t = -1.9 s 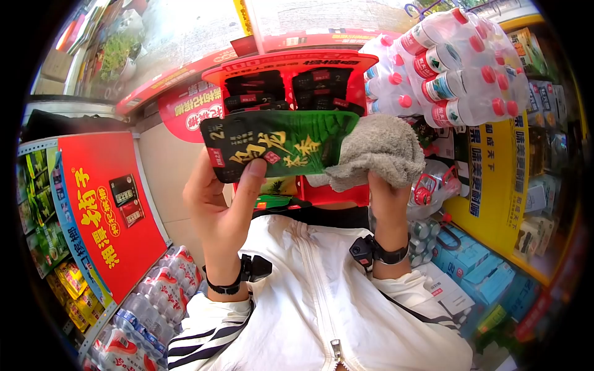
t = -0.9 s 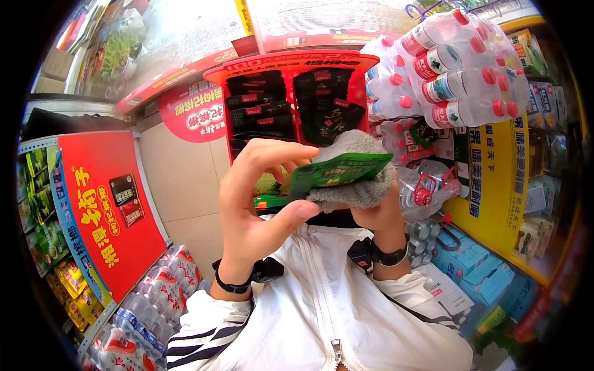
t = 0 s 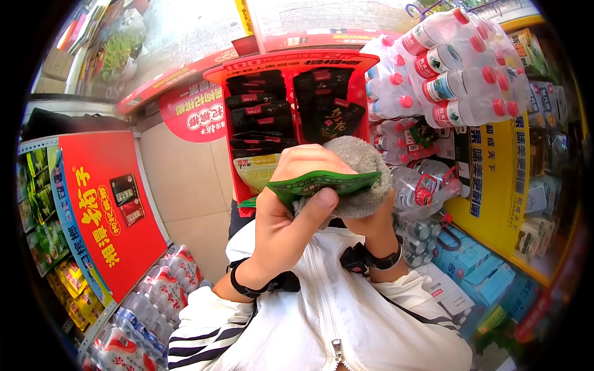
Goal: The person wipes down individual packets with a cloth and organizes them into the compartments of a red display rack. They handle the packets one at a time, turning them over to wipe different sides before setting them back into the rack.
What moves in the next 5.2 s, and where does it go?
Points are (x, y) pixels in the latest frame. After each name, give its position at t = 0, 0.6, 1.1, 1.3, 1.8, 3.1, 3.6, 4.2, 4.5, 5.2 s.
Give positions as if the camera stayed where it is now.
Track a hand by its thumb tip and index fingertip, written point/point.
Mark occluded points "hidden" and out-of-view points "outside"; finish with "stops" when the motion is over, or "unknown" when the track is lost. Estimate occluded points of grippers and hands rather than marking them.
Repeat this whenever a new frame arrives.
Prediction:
grey cloth: (360, 167) (375, 185) (375, 165) (380, 158) (401, 159) (419, 157) (383, 166) (402, 147) stops
green and black packet: (325, 185) (349, 165) (348, 141) (345, 153) (351, 156) (352, 121) (362, 124) stops
left hand: (339, 197)/(346, 175) (330, 192)/(320, 149) (318, 178)/(306, 177) (322, 187)/(309, 185) (318, 188)/(315, 168) (333, 115)/(331, 100) (318, 120)/(320, 99) (286, 119)/(290, 111) (285, 116)/(286, 110) (287, 110)/(288, 106)
right hand: (319, 202)/(327, 175) (354, 176)/(348, 166) (355, 161)/(359, 141) (369, 156)/(373, 138) (436, 160)/(420, 134) (428, 150)/(426, 138) (393, 155)/(389, 155) (418, 142)/(417, 141) (421, 139)/(417, 137) (418, 139)/(416, 135)

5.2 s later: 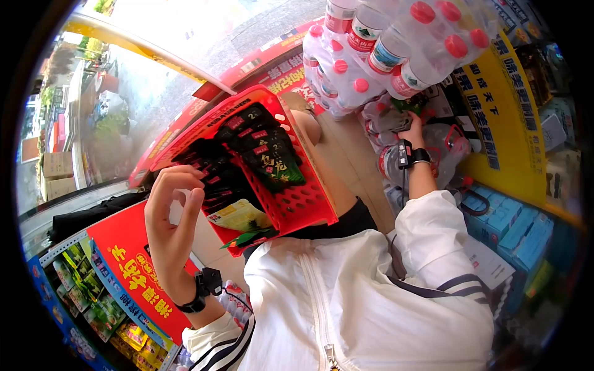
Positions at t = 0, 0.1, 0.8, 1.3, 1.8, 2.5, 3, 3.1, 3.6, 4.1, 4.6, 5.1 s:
grey cloth: (392, 121) (392, 121) (382, 240) (416, 154) (270, 204) (382, 143) (393, 172) (357, 211) (293, 232) (325, 212) (354, 176) (300, 182)
green and black packet: (409, 104) (409, 104) (322, 233) (213, 222) (214, 221) (214, 219) (281, 185) (281, 185) hidden hidden hidden hidden
green and black packet: hidden hidden hidden hidden hidden hidden (422, 100) (422, 100) (422, 102) (417, 120) (387, 193) (315, 210)
left hand: (199, 187)/(198, 184) (199, 189)/(198, 186) (299, 229)/(290, 180) (217, 206)/(218, 194) unknown
right hand: (404, 111)/(400, 107) (403, 113)/(402, 106) (405, 234)/(383, 207) (477, 154)/(438, 117) (334, 262)/(310, 158) (423, 134)/(407, 115) (401, 148)/(401, 139) (375, 199)/(373, 169) (396, 101)/(411, 99) (414, 103)/(425, 99) (370, 231)/(374, 209) (407, 82)/(413, 81)

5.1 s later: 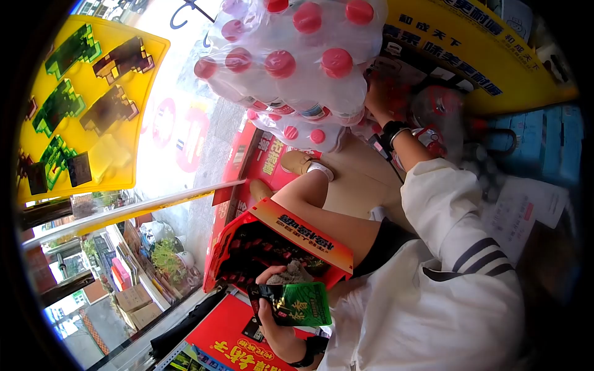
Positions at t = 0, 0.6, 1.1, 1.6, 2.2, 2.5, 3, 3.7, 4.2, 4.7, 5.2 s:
grey cloth: (293, 274) (275, 270) (278, 270) hidden hidden hidden (248, 350) (252, 337) stops
green and black packet: (293, 304) (270, 295) (277, 298) (274, 319) (271, 334) (257, 332) (297, 239) (286, 301) (292, 298) (287, 295) (287, 295)
green and black packet: hidden hidden (364, 122) (364, 259) (257, 315) (250, 319) (314, 234) (290, 289) (293, 285) (282, 281) hidden
left hand: (258, 296)/(272, 267) (242, 289)/(261, 268) (247, 291)/(263, 268) (261, 305)/(266, 292) (255, 335)/(262, 313) (270, 341)/(262, 321) (238, 347)/(249, 339) (235, 336)/(251, 329) stops
right hand: (363, 84)/(367, 77) (366, 82)/(370, 78) (375, 117)/(378, 117) (381, 236)/(377, 221) (244, 300)/(245, 291) (240, 311)/(236, 293) (296, 216)/(279, 191) (295, 290)/(283, 278) (300, 283)/(284, 276) (290, 268)/(247, 266) (265, 269)/(230, 259)

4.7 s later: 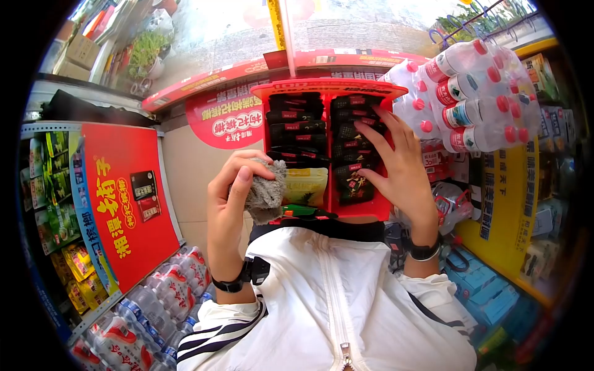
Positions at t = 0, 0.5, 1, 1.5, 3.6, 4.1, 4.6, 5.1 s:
right hand: (366, 167)/(363, 122) (360, 142)/(370, 100) (366, 137)/(373, 109) (365, 176)/(367, 161) (344, 170)/(358, 167) (340, 175)/(351, 167) (339, 155)/(356, 120) (348, 145)/(362, 149)

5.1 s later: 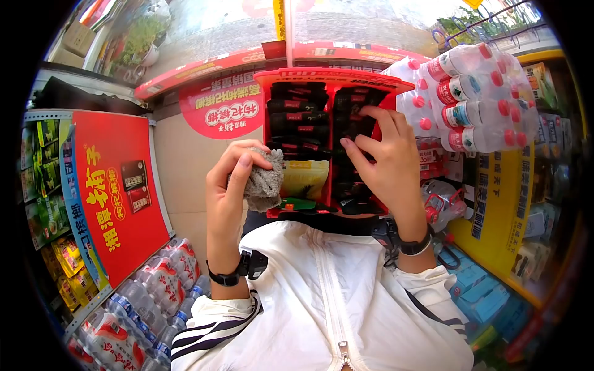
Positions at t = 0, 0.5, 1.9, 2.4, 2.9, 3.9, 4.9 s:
grey cloth: hidden hidden (265, 183) (264, 185) (264, 185) (258, 184) (272, 205)
stack of dark packets: (355, 137) (355, 141) (352, 145) (352, 149) (352, 158) (351, 172) (356, 174)
right hand: (352, 138)/(366, 143) (347, 146)/(357, 136) (345, 128)/(356, 110) (341, 137)/(352, 135) (336, 143)/(346, 142) (347, 145)/(354, 142) (351, 145)/(363, 143)

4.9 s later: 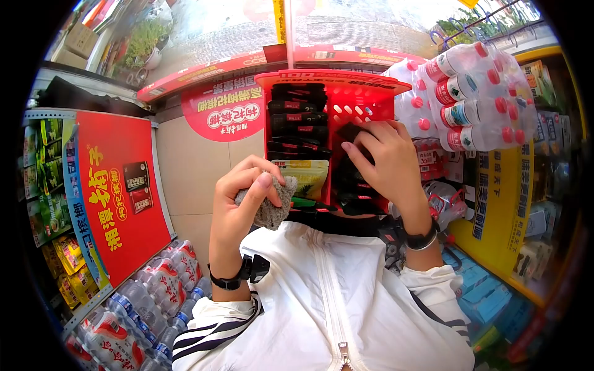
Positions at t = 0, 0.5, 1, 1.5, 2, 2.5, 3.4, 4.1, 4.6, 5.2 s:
stack of dark packets: (355, 172) (357, 186) (353, 182) (358, 134) (356, 128) (357, 139) (352, 156) (353, 153) (355, 142) (352, 133)
right hand: (349, 144)/(361, 141) (355, 208)/(360, 164) (361, 195)/(361, 183) (371, 133)/(370, 121) (366, 131)/(369, 91) (382, 101)/(375, 91) (364, 187)/(354, 154) (365, 197)/(345, 158) (373, 166)/(356, 116) (363, 138)/(350, 102)

